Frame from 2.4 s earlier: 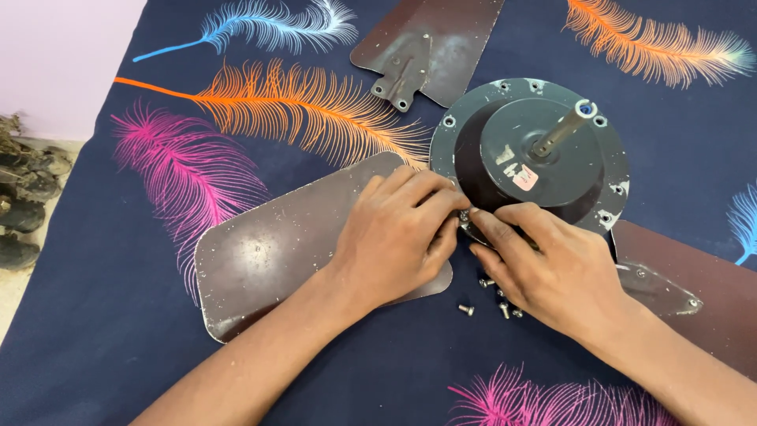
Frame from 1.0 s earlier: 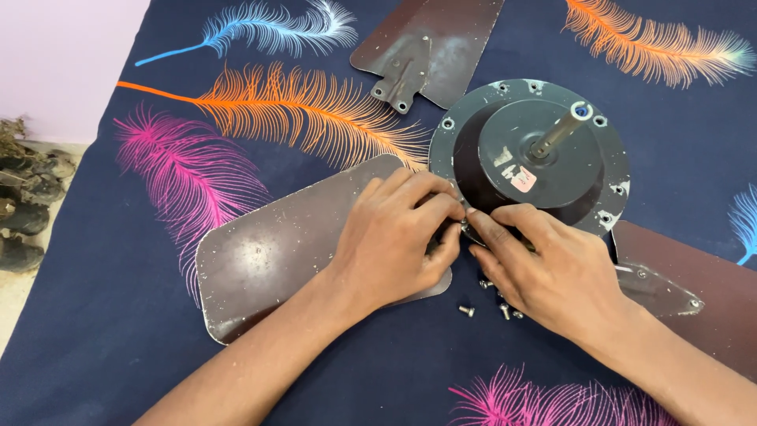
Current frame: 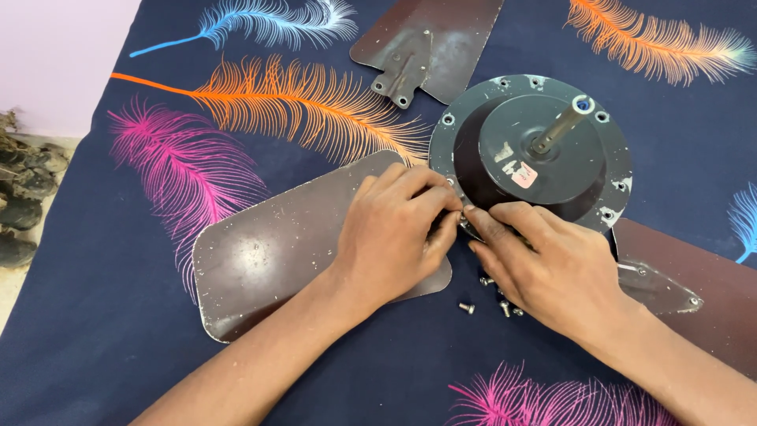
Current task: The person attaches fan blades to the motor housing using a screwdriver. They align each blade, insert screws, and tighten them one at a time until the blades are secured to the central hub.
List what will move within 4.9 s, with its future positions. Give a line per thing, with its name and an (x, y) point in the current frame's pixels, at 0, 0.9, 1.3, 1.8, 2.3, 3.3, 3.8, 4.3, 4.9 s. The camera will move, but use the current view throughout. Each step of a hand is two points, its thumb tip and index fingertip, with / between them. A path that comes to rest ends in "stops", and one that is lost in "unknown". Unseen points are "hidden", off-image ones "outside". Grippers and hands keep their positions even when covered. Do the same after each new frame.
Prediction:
left hand: (455, 217)/(454, 206) (456, 217)/(452, 208) (457, 217)/(454, 207) (456, 215)/(453, 205) (455, 217)/(457, 205) (455, 219)/(457, 207) (448, 222)/(438, 172) stops
right hand: (475, 247)/(471, 210) (477, 247)/(470, 205) (475, 248)/(471, 209) (477, 249)/(471, 209) (477, 247)/(473, 212) (476, 252)/(478, 218) (477, 251)/(476, 219) (477, 251)/(475, 218) (548, 215)/(505, 188)

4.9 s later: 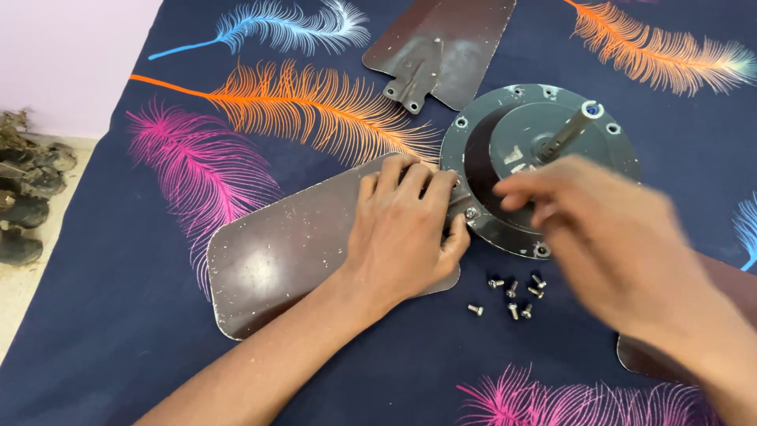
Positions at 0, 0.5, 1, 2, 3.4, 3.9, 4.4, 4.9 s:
yellow-handled screwdriver: hidden (534, 164) (477, 163) (531, 184) (526, 183) (530, 176) (526, 185) (524, 183)
left hand: (460, 220)/(449, 176) (466, 230)/(445, 164) (468, 231)/(445, 163) (467, 227)/(455, 167) (470, 225)/(475, 196) stops
right hand: (560, 216)/(517, 188) (550, 139)/(524, 126) (488, 134)/(466, 134) (510, 177)/(529, 145) (513, 190)/(515, 140) (498, 180)/(525, 123) (492, 193)/(520, 137) (509, 189)/(521, 130)

